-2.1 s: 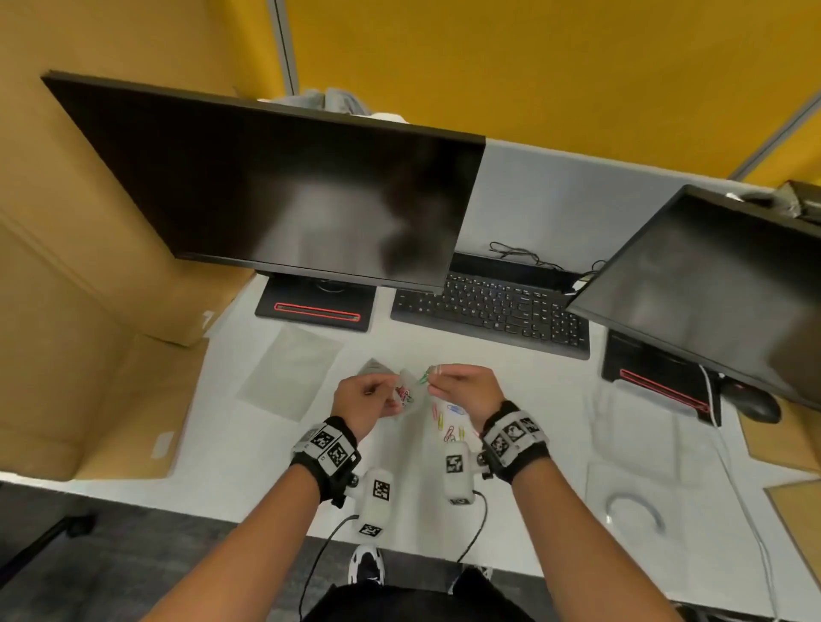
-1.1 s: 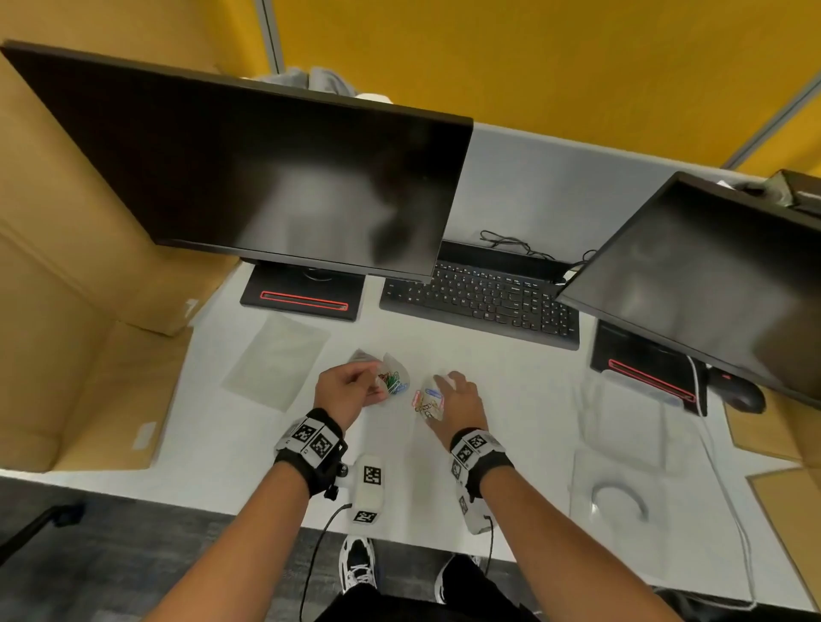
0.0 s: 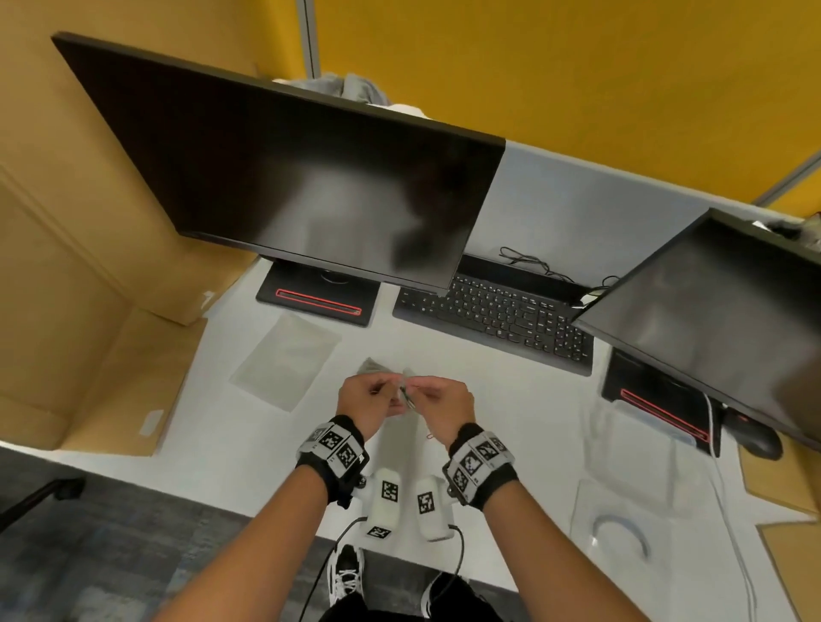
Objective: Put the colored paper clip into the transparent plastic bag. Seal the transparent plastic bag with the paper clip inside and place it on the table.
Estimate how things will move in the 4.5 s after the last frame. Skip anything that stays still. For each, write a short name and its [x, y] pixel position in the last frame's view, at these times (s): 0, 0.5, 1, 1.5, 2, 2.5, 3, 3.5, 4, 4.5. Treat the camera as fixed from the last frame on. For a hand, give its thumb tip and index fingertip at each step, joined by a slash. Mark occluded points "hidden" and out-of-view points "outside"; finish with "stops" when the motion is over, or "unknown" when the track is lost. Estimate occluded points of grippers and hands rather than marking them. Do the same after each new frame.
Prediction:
small clear zip bag of paper clips: [390, 383] [389, 385] [393, 393] [395, 394] [395, 392] [395, 390] [400, 391] [408, 389] [416, 423] [419, 406]
yellow paper clip: hidden hidden hidden [437, 438] [437, 438] [436, 440] [441, 404] [413, 396] hidden hidden
left hand: [395, 384]/[404, 382] [381, 379]/[388, 376] [388, 389]/[396, 387] [391, 387]/[397, 387] [388, 384]/[395, 383] [391, 381]/[396, 381] [395, 382]/[400, 382] [397, 374]/[408, 373] [407, 391]/[411, 392] [389, 373]/[394, 374]
right hand: [409, 390]/[404, 382] [425, 447]/[437, 415] [441, 437]/[430, 429] [433, 403]/[435, 395] [440, 430]/[441, 425] [439, 452]/[435, 444] [443, 415]/[445, 405] [418, 409]/[416, 412] [422, 381]/[416, 385] [459, 365]/[456, 367]

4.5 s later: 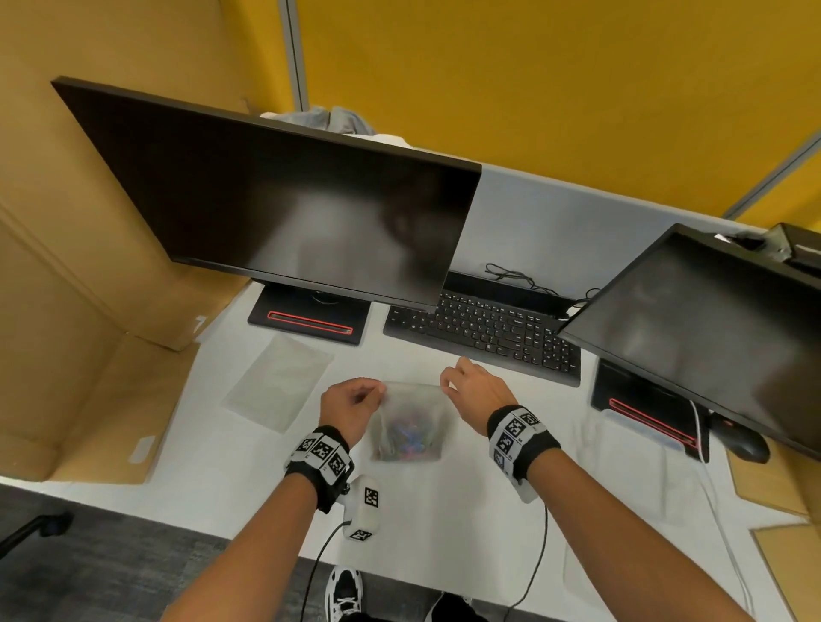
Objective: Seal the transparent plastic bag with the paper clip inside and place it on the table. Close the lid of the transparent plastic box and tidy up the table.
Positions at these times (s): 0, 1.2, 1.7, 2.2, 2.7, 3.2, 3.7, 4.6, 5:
empty clear plastic bag: [280, 381] [502, 364] [573, 385] [614, 392] [555, 410] hidden hidden hidden hidden
clear plastic box lid with handle: [618, 552] [618, 552] [597, 540] [611, 542] [648, 502] [614, 450] [568, 426] [552, 421] [552, 422]
left hand: [380, 391]/[385, 391] [478, 367]/[478, 373] [545, 389]/[553, 372] [594, 388]/[608, 384] [544, 426]/[547, 429] [539, 415]/[555, 413] [528, 387]/[528, 374] [523, 406]/[516, 391] [519, 415]/[514, 391]
right hand: [449, 380]/[446, 382] [554, 464]/[557, 449] [582, 539]/[662, 523] [637, 534]/[659, 530] [677, 479]/[680, 495] [661, 432]/[643, 447] [612, 421]/[605, 422] [598, 414]/[608, 416] [594, 425]/[599, 419]

